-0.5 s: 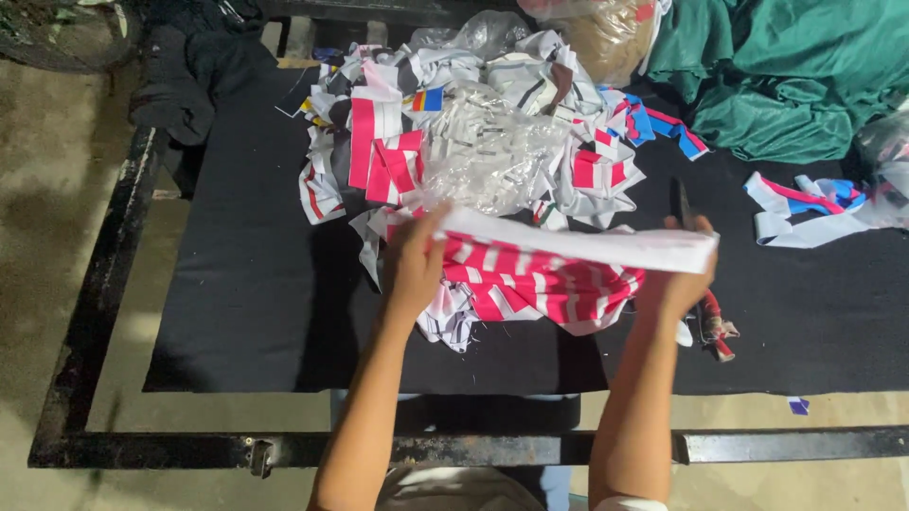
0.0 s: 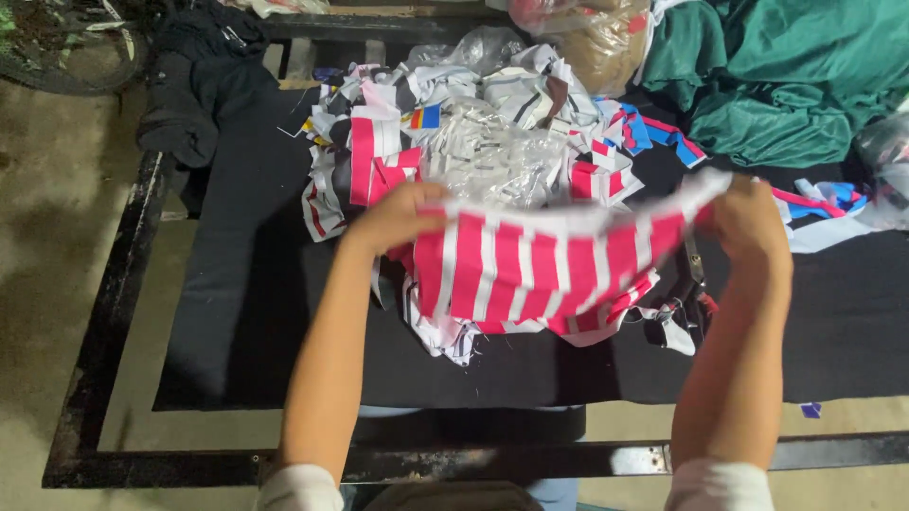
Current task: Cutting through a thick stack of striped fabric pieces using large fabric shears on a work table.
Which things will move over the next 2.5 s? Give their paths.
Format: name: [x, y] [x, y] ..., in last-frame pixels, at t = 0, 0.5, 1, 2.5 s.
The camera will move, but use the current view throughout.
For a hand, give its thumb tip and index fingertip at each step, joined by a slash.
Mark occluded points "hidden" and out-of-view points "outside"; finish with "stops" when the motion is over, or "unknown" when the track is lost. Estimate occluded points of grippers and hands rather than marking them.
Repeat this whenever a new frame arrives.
pink and white striped fabric piece: [547, 264] [525, 214] stops
left hand: [450, 217]/[451, 193] [430, 204]/[393, 185] [443, 232]/[416, 211] [441, 225]/[419, 228]
right hand: [710, 204]/[698, 202] [611, 211]/[646, 186] [571, 261]/[584, 239] [679, 315]/[703, 309]

